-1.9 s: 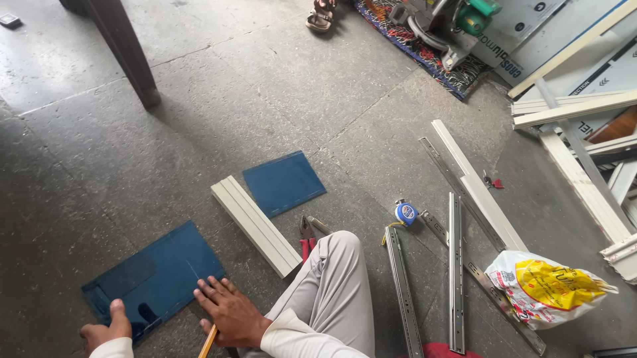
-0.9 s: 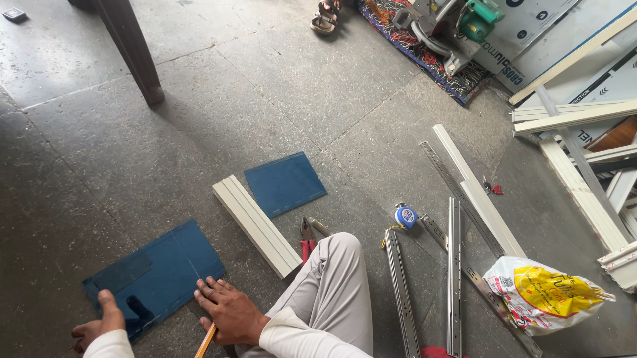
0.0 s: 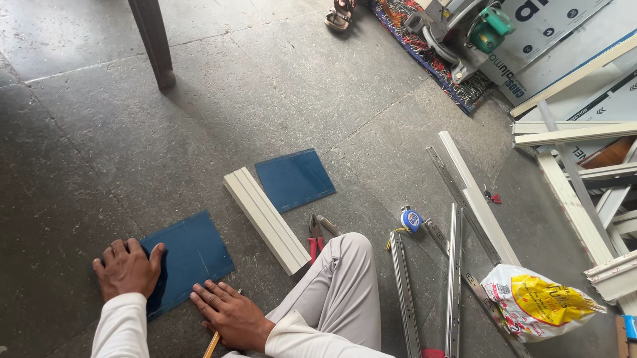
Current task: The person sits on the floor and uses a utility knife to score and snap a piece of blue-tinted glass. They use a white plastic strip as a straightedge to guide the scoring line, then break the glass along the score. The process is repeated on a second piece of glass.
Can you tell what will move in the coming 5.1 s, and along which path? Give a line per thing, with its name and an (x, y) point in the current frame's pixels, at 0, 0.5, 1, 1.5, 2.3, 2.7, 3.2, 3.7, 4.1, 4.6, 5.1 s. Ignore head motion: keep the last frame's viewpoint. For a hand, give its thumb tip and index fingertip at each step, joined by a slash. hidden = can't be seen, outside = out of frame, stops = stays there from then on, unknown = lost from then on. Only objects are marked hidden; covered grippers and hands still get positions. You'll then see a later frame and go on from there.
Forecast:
large blue glass sheet: (174, 264) (174, 267) (168, 271) (166, 274) (149, 279) (150, 274) (159, 266) (164, 265) stops
yellow-handled glass cutter: (215, 339) (209, 343) (209, 342) (207, 341) (219, 337) (242, 273) (233, 278) (232, 272) stops
left hand: (159, 246)/(130, 248) (160, 241)/(128, 252) (151, 240)/(118, 249) (140, 238)/(111, 249) (120, 252)/(103, 266) (118, 246)/(104, 262) (118, 240)/(114, 259) (124, 240)/(121, 260) (123, 240)/(124, 262) (124, 240)/(125, 264) (125, 239)/(129, 264)
right hand: (203, 325)/(194, 296) (197, 325)/(195, 296) (198, 322)/(195, 297) (195, 322)/(194, 297) (202, 315)/(204, 303) (238, 286)/(239, 282) (236, 289)/(235, 285) (238, 284)/(231, 280) (238, 282)/(228, 283) (243, 279)/(232, 285) (242, 280)/(232, 289)

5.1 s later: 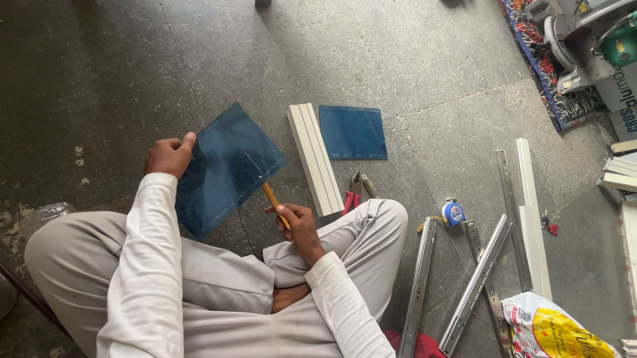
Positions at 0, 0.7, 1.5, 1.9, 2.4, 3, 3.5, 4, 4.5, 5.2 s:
yellow-handled glass cutter: (273, 198) (275, 201) (277, 201) (275, 202) (272, 205) (274, 200) (278, 198) (278, 197) (276, 198) (294, 191)
left hand: (192, 136)/(189, 159) (194, 141)/(189, 154) (198, 141)/(192, 153) (201, 139)/(195, 152) (200, 136)/(192, 151) (195, 132)/(190, 148) (195, 134)/(189, 148) (194, 133)/(190, 149) (195, 136)/(193, 155) (214, 134)/(204, 153)
right hand: (279, 207)/(268, 212) (281, 206)/(268, 213) (281, 202)/(268, 211) (280, 205)/(269, 215) (277, 206)/(266, 215) (284, 205)/(274, 214) (285, 204)/(275, 215) (288, 204)/(277, 215) (285, 205)/(275, 216) (294, 201)/(296, 186)

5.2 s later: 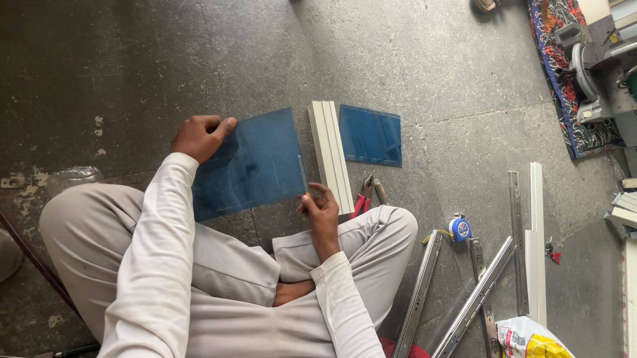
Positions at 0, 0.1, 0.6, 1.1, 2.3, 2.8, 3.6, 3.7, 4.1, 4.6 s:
large blue glass sheet: (241, 164) (243, 167) (246, 185) (248, 192) (245, 192) (244, 193) (234, 188) (233, 186) (228, 183) (225, 182)
yellow-handled glass cutter: (306, 188) (309, 182) (321, 183) (318, 183) (315, 180) (314, 190) (320, 186) (320, 187) (321, 179) (301, 179)
left hand: (234, 121)/(221, 139) (239, 124)/(224, 141) (254, 145)/(238, 148) (265, 161)/(243, 162) (263, 162)/(240, 164) (264, 163)/(240, 164) (263, 159)/(241, 161) (262, 161)/(239, 162) (255, 157)/(233, 159) (253, 153)/(231, 158)
right hand: (305, 197)/(308, 183) (311, 196)/(314, 180) (342, 185)/(330, 182) (350, 185)/(327, 182) (349, 189)/(328, 183) (345, 187)/(321, 186) (353, 192)/(330, 188) (356, 192)/(333, 187) (348, 189)/(334, 181) (299, 209)/(314, 194)

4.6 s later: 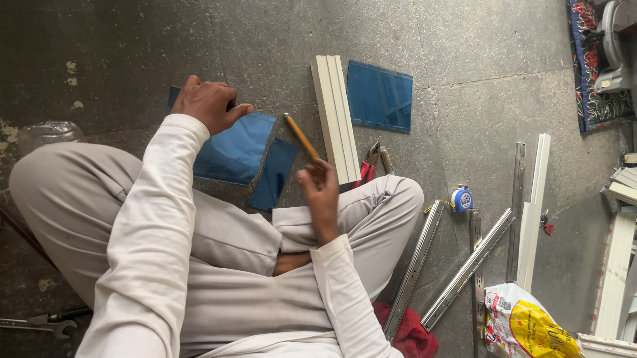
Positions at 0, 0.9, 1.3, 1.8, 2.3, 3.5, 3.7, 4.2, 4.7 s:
yellow-handled glass cutter: (304, 142) (283, 124) stops
narrow blue glass strip: (274, 175) (275, 170) (278, 168) (284, 173) (289, 175) (297, 188) (297, 193) (297, 196) (297, 188)
right hand: (299, 173)/(315, 158) (268, 201)/(288, 128) (276, 188)/(293, 119) (294, 190)/(285, 122) (302, 189)/(281, 131) (287, 172)/(307, 160) (284, 173)/(307, 167) (290, 183)/(306, 171) (297, 204)/(304, 159)

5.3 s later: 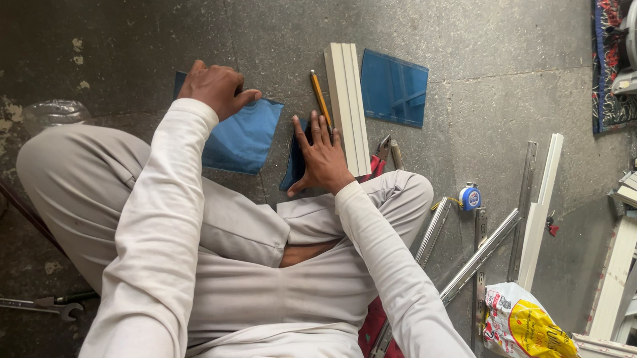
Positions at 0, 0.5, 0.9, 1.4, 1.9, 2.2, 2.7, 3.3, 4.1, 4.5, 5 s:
narrow blue glass strip: (296, 161) (295, 157) (297, 159) (299, 159) (309, 164) (338, 153) (405, 114) (394, 113) stops
white grooved plastic straightedge: (348, 109) (348, 109) (348, 109) (348, 109) (348, 109) (348, 109) (348, 109) (348, 109) (339, 103) (263, 122) (240, 125)
left hand: (257, 96)/(234, 98) (259, 97)/(233, 99) (258, 96)/(232, 99) (258, 96)/(233, 100) (259, 95)/(234, 98) (258, 95)/(233, 100) (253, 93)/(228, 99) (248, 85)/(224, 93) (240, 70)/(228, 77) (217, 57)/(210, 65) (234, 109)/(206, 93)
right hand: (292, 199)/(297, 115) (291, 198)/(293, 118) (292, 196)/(295, 118) (297, 196)/(297, 113) (316, 165)/(334, 108) (366, 138)/(384, 110) (423, 126)/(430, 129) (400, 125)/(401, 125) (331, 150)/(359, 130) (263, 173)/(297, 141) (270, 162)/(283, 153)

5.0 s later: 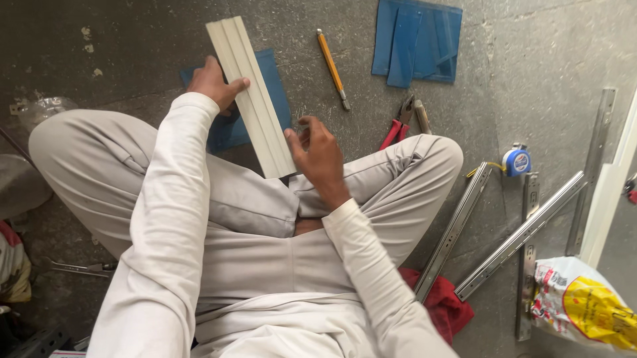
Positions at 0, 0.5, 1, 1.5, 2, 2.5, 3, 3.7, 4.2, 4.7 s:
white grooved plastic straightedge: (252, 97) (247, 94) (246, 93) (246, 94) (250, 99) (251, 100) (252, 100) (247, 102) (243, 102) (262, 110)
left hand: (247, 82)/(220, 67) (237, 85)/(223, 84) (236, 94)/(224, 103) (247, 125)/(225, 123) (254, 129)/(226, 102) (252, 128)/(224, 101) (240, 119)/(221, 89) (230, 111)/(212, 104) (210, 106)/(195, 98) (213, 179)/(255, 143)
right hand: (284, 134)/(298, 123) (270, 173)/(287, 161) (268, 175)/(285, 163) (260, 177)/(286, 159) (261, 178)/(287, 159) (264, 175)/(285, 158) (267, 173)/(285, 153) (259, 178)/(276, 136) (258, 179)/(271, 135) (305, 186)/(301, 159)

